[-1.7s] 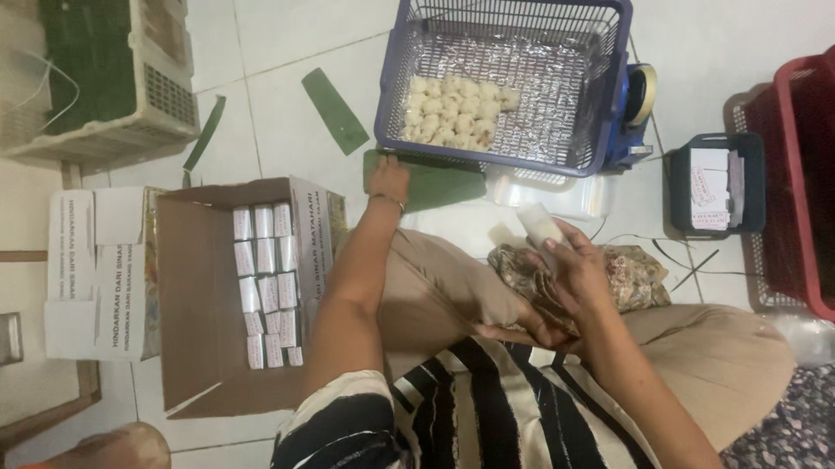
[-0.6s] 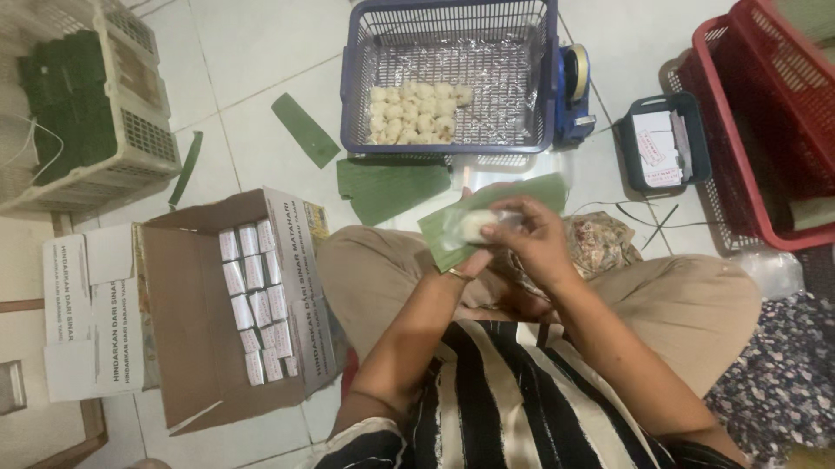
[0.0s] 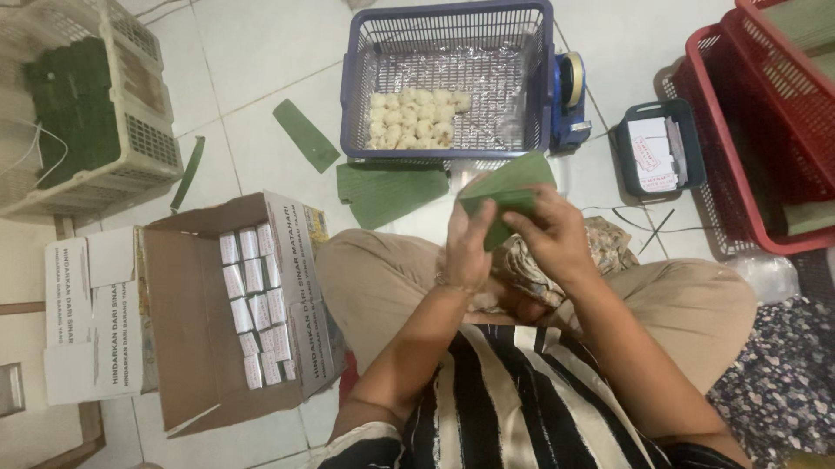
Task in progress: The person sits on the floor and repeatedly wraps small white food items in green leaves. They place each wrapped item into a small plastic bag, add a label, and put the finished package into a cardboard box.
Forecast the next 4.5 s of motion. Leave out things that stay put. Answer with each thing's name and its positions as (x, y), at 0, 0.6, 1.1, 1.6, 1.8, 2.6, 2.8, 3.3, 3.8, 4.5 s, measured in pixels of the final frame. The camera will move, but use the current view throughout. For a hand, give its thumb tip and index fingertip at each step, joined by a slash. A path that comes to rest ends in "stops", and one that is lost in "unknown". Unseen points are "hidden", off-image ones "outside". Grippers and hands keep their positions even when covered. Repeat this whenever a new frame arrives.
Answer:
green leaf wrapper: (504, 201) (505, 205) (506, 220) (496, 204) (499, 206) (510, 228) (523, 225) (529, 220) (540, 220) (510, 198)
small clear plastic bag: hidden hidden hidden hidden hidden hidden hidden hidden (497, 185) (471, 197)
left hand: (487, 208)/(487, 182) (503, 217)/(498, 182) (501, 223)/(487, 196) (496, 201)/(475, 181) (505, 206)/(477, 181) (515, 221)/(495, 208) (527, 212)/(508, 196) (459, 171)/(457, 163) (451, 163)/(452, 155) (459, 187)/(453, 185)
right hand: (504, 221)/(502, 202) (514, 219)/(514, 202) (512, 225)/(523, 210) (539, 215)/(534, 216) (527, 224)/(521, 226) (521, 229)/(522, 212) (537, 219)/(536, 198) (539, 214)/(528, 201) (545, 214)/(544, 187) (525, 196)/(532, 183)

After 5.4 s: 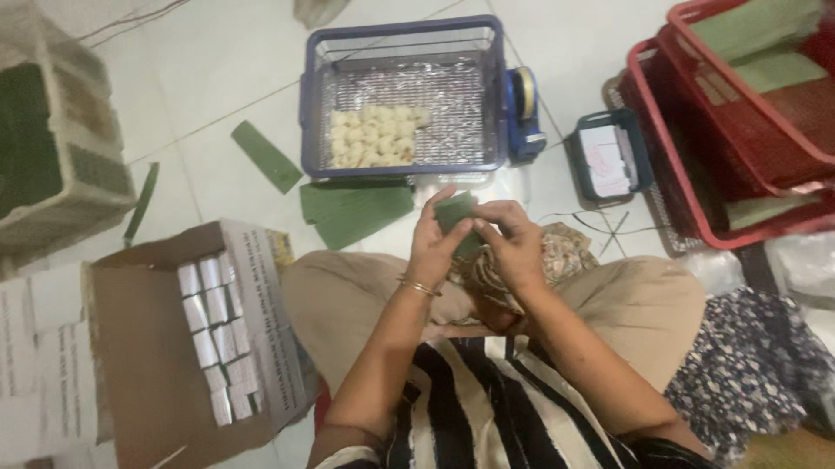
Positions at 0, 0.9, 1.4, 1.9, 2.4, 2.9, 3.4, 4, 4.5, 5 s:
green leaf wrapper: (458, 219) (465, 234) (462, 230) (432, 254) (411, 250) (417, 238) (467, 235) (488, 195) (475, 187) (492, 225)
small clear plastic bag: (458, 221) (463, 243) (461, 236) (436, 255) (420, 251) (426, 240) (477, 235) (487, 202) (474, 192) (493, 224)
white label with red print: hidden hidden (613, 122) (468, 245) (415, 252) (425, 238) hidden hidden (475, 182) (491, 216)
left hand: (470, 225)/(453, 188) (465, 233)/(457, 206) (469, 225)/(454, 195) (441, 252)/(418, 207) (430, 239)/(408, 207) (427, 244)/(419, 206) (452, 226)/(457, 225) (473, 199)/(474, 190) (479, 217)/(482, 203) (484, 238)/(485, 225)
right hand: (478, 223)/(476, 213) (594, 160)/(603, 156) (618, 131)/(616, 128) (475, 235)/(475, 216) (440, 244)/(436, 223) (429, 267)/(433, 216) (523, 168)/(529, 147) (540, 137)/(537, 134) (537, 168)/(531, 167) (507, 241)/(528, 208)

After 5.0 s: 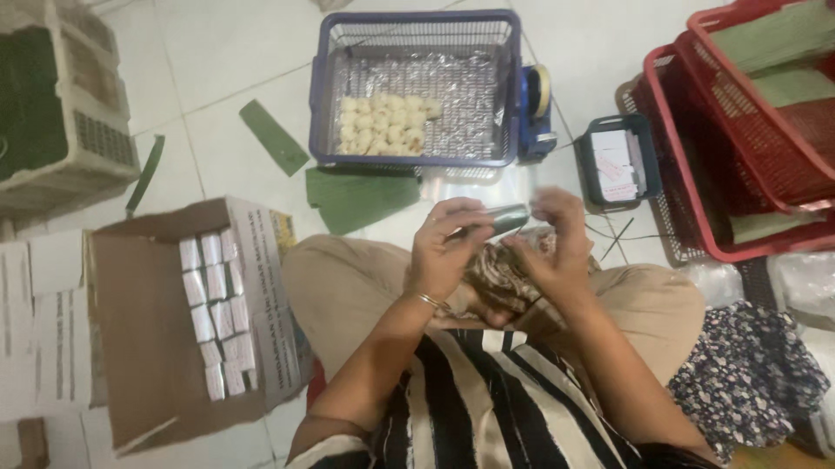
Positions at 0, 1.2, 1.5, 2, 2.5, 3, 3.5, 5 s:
green leaf wrapper: (498, 220) (207, 354) (196, 323) stops
small clear plastic bag: (498, 220) (210, 353) hidden hidden hidden hidden hidden hidden
white label with red print: (498, 211) (205, 352) (196, 323) stops
clear plastic film sheet: hidden hidden hidden hidden hidden (471, 233) (466, 229) (458, 116)
white food piece: (432, 108) (432, 108) (432, 108) (432, 108) (432, 108) (432, 108) (432, 108) (466, 125)
left hand: (489, 234)/(490, 220) (251, 348)/(230, 358) (243, 322)/(211, 324) (257, 298)/(213, 285) (371, 201)/(364, 194) (465, 223)/(463, 226) (458, 226)/(453, 228) (458, 114)/(462, 107)
right hand: (511, 238)/(534, 206) (448, 235)/(450, 206) (444, 242)/(447, 214) (460, 249)/(460, 225) (491, 256)/(493, 249) (494, 239)/(495, 240) (488, 232)/(487, 224) (491, 207)/(487, 196)

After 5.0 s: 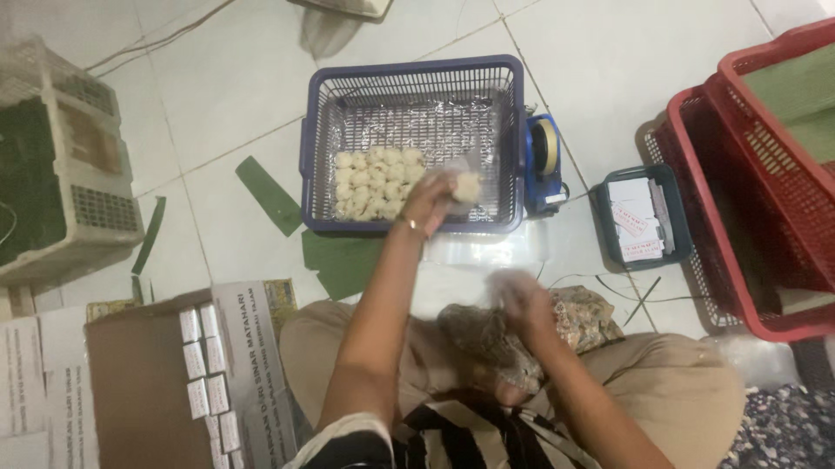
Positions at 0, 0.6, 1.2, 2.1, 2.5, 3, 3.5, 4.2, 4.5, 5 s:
clear plastic film sheet: (457, 179) (436, 309) (420, 328) (429, 321) (474, 293) (479, 293) (436, 331) hidden hidden hidden
white food piece: (466, 188) (457, 312) (416, 340) (465, 307) (479, 298) (484, 297) (448, 328) hidden hidden hidden
green leaf wrapper: hidden hidden hidden (362, 264) (362, 264) (367, 254) (411, 339) (444, 350) (444, 344) (452, 395)
left hand: (455, 178)/(461, 168) (408, 310)/(427, 283) (431, 353)/(419, 303) (428, 309)/(450, 295) (403, 284)/(380, 275) (348, 260)/(347, 255) (386, 293)/(410, 310) (430, 319)/(435, 299) (453, 342)/(442, 304) (464, 383)/(469, 338)
right hand: (495, 284)/(490, 272) (458, 333)/(468, 303) (433, 361)/(440, 336) (444, 353)/(435, 328) (493, 294)/(481, 283) (493, 299)/(487, 280) (455, 334)/(445, 309) (454, 369)/(438, 347) (457, 352)/(469, 313) (475, 383)/(473, 366)

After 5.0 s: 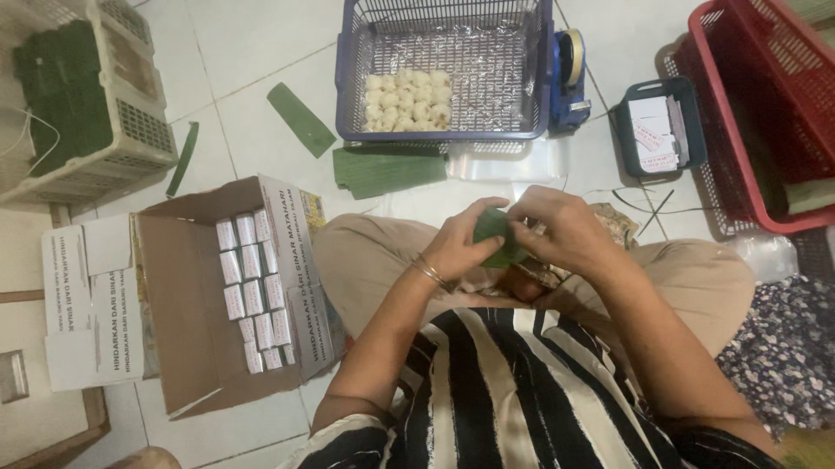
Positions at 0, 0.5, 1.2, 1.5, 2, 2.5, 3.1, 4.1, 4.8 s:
green leaf wrapper: (494, 237) (449, 207) (494, 190) (493, 192) (497, 200) (513, 158) (520, 158) (486, 189) (483, 205)
small clear plastic bag: hidden hidden hidden hidden hidden (482, 167) (467, 166) (488, 194) (484, 212)
left hand: (501, 241)/(506, 202) (445, 206)/(441, 175) (481, 209)/(481, 170) (491, 202)/(474, 165) (480, 191)/(471, 184) (467, 153)/(462, 154) (430, 163)/(428, 166) (495, 190)/(481, 168) (487, 200)/(479, 179)
right hand: (514, 229)/(513, 217) (700, 203)/(706, 206) (486, 230)/(493, 188) (504, 215)/(509, 197) (504, 202)/(512, 196) (505, 154)/(518, 135) (512, 155)/(520, 132) (511, 192)/(508, 184) (647, 129)/(649, 130)

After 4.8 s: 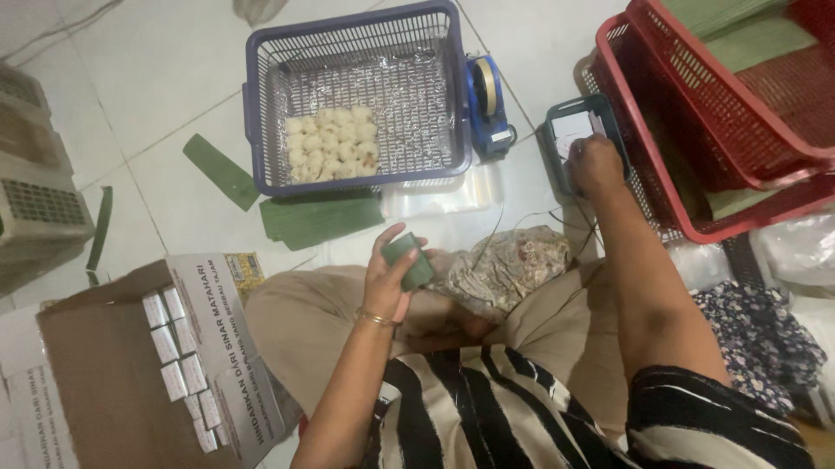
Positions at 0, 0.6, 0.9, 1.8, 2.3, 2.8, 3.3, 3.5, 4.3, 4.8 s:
green leaf wrapper: (408, 262) (412, 264) (410, 258) (378, 280) (363, 279) (414, 264) (444, 240) (441, 228) (414, 232) (429, 264)
small clear plastic bag: (414, 264) (417, 266) (414, 261) (383, 283) (368, 282) (417, 264) (444, 240) (441, 228) (414, 232) (429, 264)
white label with red print: hidden hidden (592, 130) (392, 274) (368, 278) (416, 251) hidden hidden hidden (429, 254)
left hand: (414, 253)/(405, 229) (419, 256)/(412, 232) (421, 251)/(406, 225) (388, 276)/(362, 231) (380, 262)/(359, 239) (402, 252)/(402, 242) (425, 229)/(427, 227) (425, 225)/(423, 220) (416, 253)/(416, 246) (416, 271)/(415, 261)
right hand: (570, 150)/(572, 150) (575, 155)/(580, 145) (597, 134)/(599, 129) (405, 271)/(403, 259) (382, 303)/(382, 265) (416, 265)/(420, 232) (499, 119)/(496, 125) (502, 130)/(501, 129) (483, 179)/(477, 176) (425, 278)/(447, 256)

